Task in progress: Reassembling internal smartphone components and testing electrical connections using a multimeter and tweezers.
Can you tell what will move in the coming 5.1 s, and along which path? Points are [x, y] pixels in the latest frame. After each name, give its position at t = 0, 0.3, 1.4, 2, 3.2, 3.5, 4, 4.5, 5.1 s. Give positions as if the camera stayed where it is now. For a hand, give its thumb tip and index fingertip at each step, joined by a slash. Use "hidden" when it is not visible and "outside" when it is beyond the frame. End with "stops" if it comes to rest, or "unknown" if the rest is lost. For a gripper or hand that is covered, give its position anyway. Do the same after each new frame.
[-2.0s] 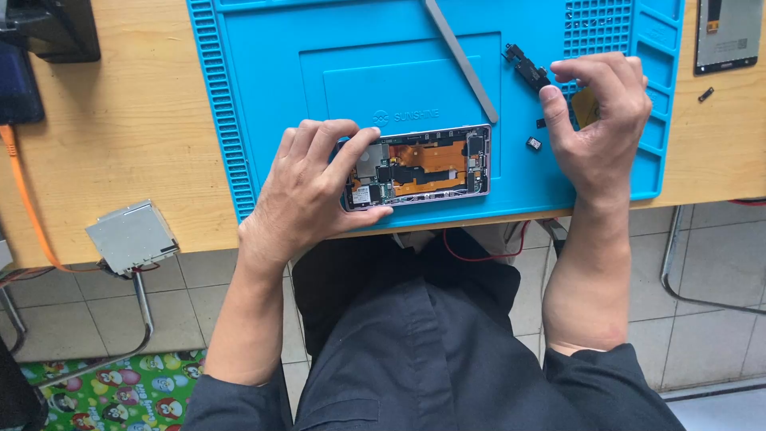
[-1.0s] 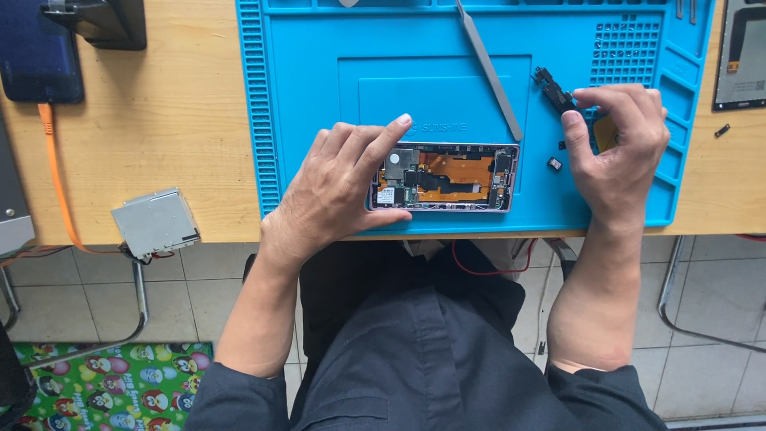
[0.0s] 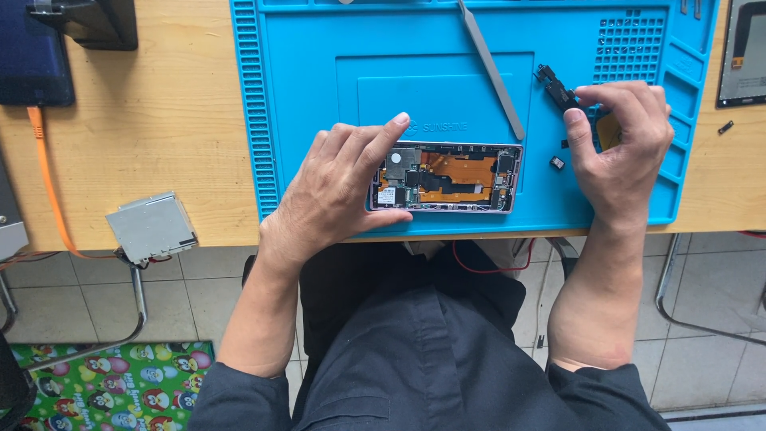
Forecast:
long black plastic speaker module: [557, 91] [557, 91] [557, 91] [557, 91] [747, 84] [762, 131] [707, 157] stops
small rectangular earpiece speaker: [558, 163] [558, 163] [558, 163] [558, 163] [558, 163] [558, 163] [558, 163] [582, 164] [611, 166]
left hand: [413, 220]/[400, 123] [413, 220]/[402, 124] [417, 216]/[412, 132] [417, 214]/[414, 133] [418, 215]/[420, 136] [536, 162]/[587, 151] [564, 142]/[575, 127] [714, 118]/[750, 122] [516, 87]/[536, 76]
right hand: [570, 108]/[578, 96] [569, 108]/[579, 95] [569, 107]/[578, 95] [569, 109]/[578, 95] [738, 93]/[735, 86] outside [740, 161]/[735, 161] [630, 208]/[628, 204] [551, 170]/[567, 159]

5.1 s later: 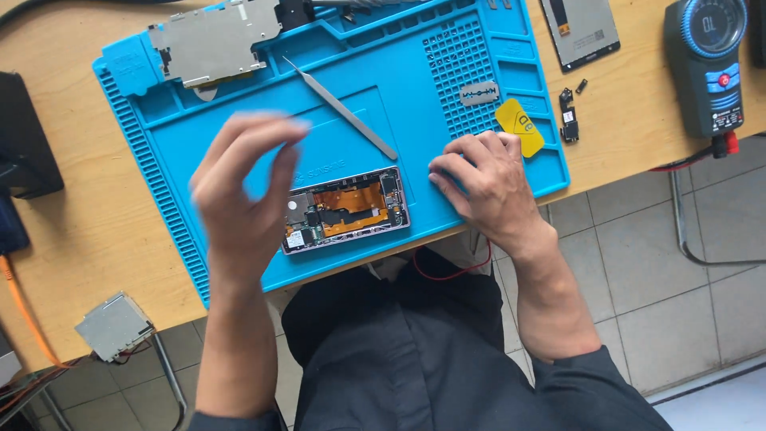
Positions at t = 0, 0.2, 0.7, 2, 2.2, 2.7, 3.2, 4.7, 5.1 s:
opened smartphone chassis: [340, 211] [340, 211] [340, 211] [340, 212] [336, 213] [333, 214] [322, 194] stops
metal tweezers: [345, 111] [345, 111] [345, 111] [345, 111] [324, 102] [323, 119] stops
precision screwdriver: [353, 4] [353, 4] [353, 4] [353, 4] [353, 4] [380, 22] [414, 46] [373, 181] [385, 174]
left hand: [298, 142]/[304, 130] [246, 237]/[247, 226] [341, 249]/[299, 185] [339, 248]/[305, 185] [336, 249]/[303, 185] [335, 248]/[294, 188] [325, 229]/[277, 175] stops
right hand: [428, 177]/[436, 164] [487, 154]/[498, 146] [525, 124]/[531, 114] [349, 132]/[346, 116] [326, 122]/[323, 94] unknown

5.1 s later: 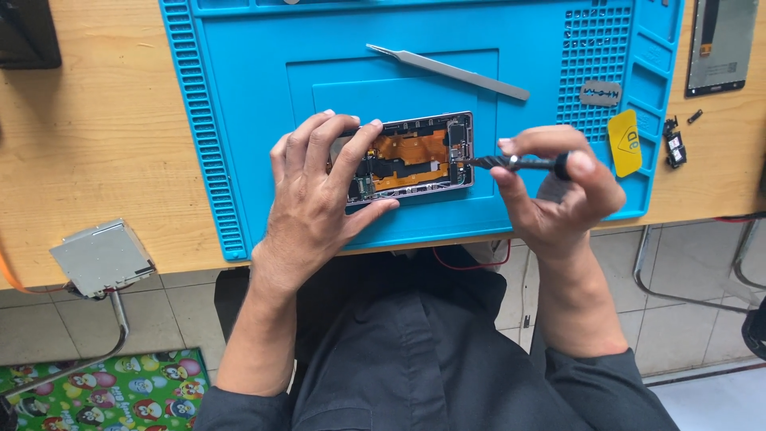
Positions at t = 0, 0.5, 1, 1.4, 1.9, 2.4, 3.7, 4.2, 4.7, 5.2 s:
precision screwdriver: [522, 163] [508, 152] [507, 157] [508, 156] [524, 142] [730, 44] [505, 195] [550, 195] [565, 194] [571, 236]
left hand: [399, 200]/[374, 125] [399, 201]/[373, 124] [400, 201]/[373, 125] [398, 202]/[372, 126] [398, 202]/[372, 125] [397, 202]/[375, 126] [395, 202]/[372, 129] [467, 217]/[445, 176] [450, 203]/[447, 177] [448, 194]/[449, 168]
right hand: [495, 174]/[565, 159] [499, 164]/[548, 152] [492, 168]/[545, 153] [479, 162]/[552, 141] [490, 153]/[618, 109] [661, 46]/[700, 24] [480, 190]/[495, 191] [496, 204]/[520, 203] [522, 202]/[530, 201] [538, 233]/[534, 209]

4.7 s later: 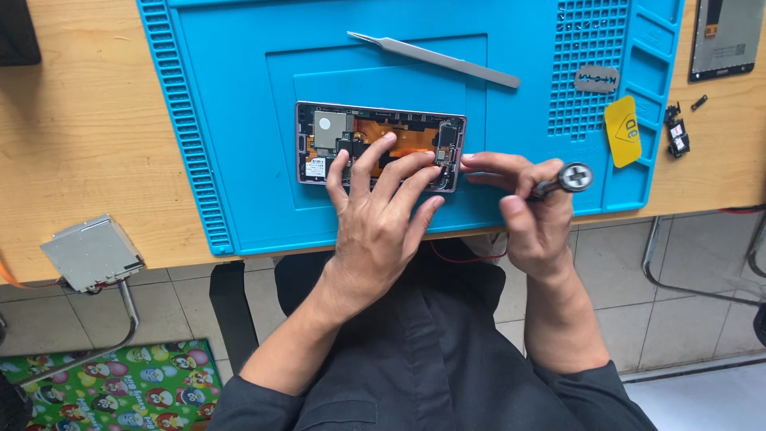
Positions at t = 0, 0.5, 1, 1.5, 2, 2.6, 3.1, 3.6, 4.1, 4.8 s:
precision screwdriver: [551, 187] [556, 232] [528, 217] [535, 173] [551, 160] [560, 153] [589, 151] [598, 149] [616, 150] [609, 149]
left hand: [438, 197]/[435, 170] [437, 187]/[436, 161] [438, 187]/[436, 157] [438, 187]/[436, 157] [439, 188]/[435, 156] [439, 187]/[434, 161] [434, 173]/[460, 166] [429, 181]/[466, 189] [433, 180]/[430, 148] [435, 192]/[436, 179]
right hand: [510, 195]/[519, 194] [526, 228]/[522, 203] [493, 215]/[493, 194] [498, 178]/[496, 163] [517, 164]/[511, 153] [529, 157]/[521, 148] [583, 152]/[565, 142] [586, 151]/[565, 141] [618, 148]/[591, 145] [606, 149]/[582, 146]

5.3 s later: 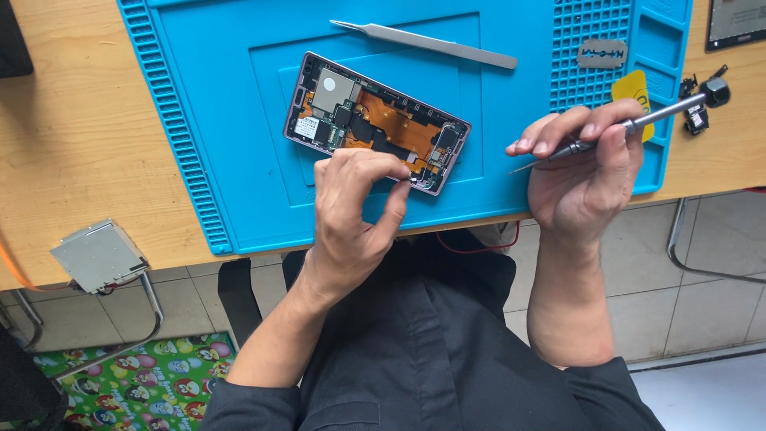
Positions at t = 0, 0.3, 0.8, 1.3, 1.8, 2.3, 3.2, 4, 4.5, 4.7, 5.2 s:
opened smartphone chassis: [377, 123] [377, 123] [377, 123] [377, 123] [377, 123] [375, 125] [371, 169] [360, 173] [366, 162] [387, 176] [379, 176]
metal tweezers: [429, 44] [429, 44] [429, 44] [429, 44] [429, 44] [429, 44] [429, 44] [537, 268] [517, 248] [523, 247] [459, 207]
precision screwdriver: [620, 129] [540, 248] [549, 264] [716, 178] [670, 166] [553, 143] stops
small vibration motor: [413, 178] [430, 235] [509, 217] [678, 156] [676, 153] stops
left hand: [407, 184]/[407, 174] [425, 239]/[425, 235] [431, 241]/[428, 234] [362, 186]/[357, 179] [395, 175]/[385, 165] [395, 187]/[399, 91] [420, 164]/[420, 151] [445, 220]/[445, 208] [419, 196]/[391, 126] [419, 189]/[368, 120] [367, 126]/[365, 111]
right hand: [612, 126]/[589, 132] [485, 228]/[486, 213] [517, 221]/[515, 213] [694, 154]/[691, 162] [653, 172]/[659, 155] [543, 143]/[549, 127] [541, 145]/[555, 126] [499, 289]/[504, 227] [482, 218]/[487, 195] [489, 221]/[491, 197] [425, 181]/[424, 161]

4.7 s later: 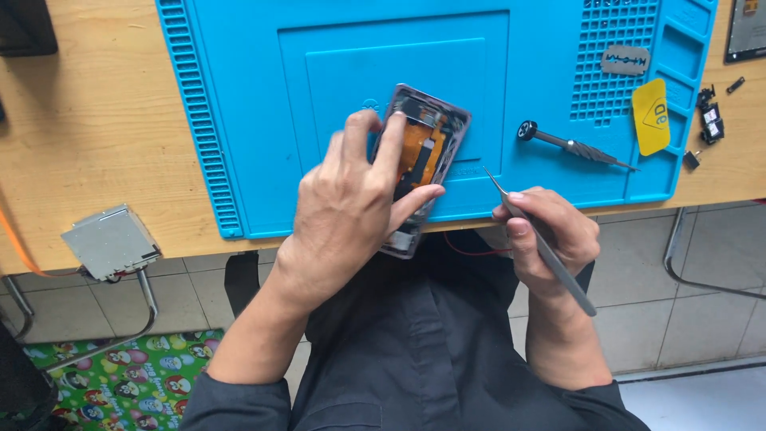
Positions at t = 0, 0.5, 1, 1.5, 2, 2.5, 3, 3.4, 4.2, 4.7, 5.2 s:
metal tweezers: [545, 248] [480, 205] [468, 200] [464, 198] [466, 199] [471, 199] [468, 199] [468, 201] [477, 194] [510, 197] [571, 198]
left hand: [442, 187]/[396, 116] [394, 121]/[395, 105] [400, 123]/[398, 103] [400, 123]/[398, 103] [401, 124]/[397, 102] [400, 123]/[398, 103] [396, 117]/[399, 104] [400, 127]/[399, 103] [399, 123]/[399, 104] [404, 107]/[395, 103] [418, 114]/[425, 87]
right hand: [511, 221]/[513, 197] [451, 178]/[451, 158] [436, 166]/[437, 149] [436, 161]/[436, 147] [438, 161]/[437, 147] [436, 162]/[435, 148] [439, 160]/[439, 145] [437, 160]/[433, 148] [444, 156]/[440, 144] [477, 169]/[476, 145] [548, 183]/[536, 148]

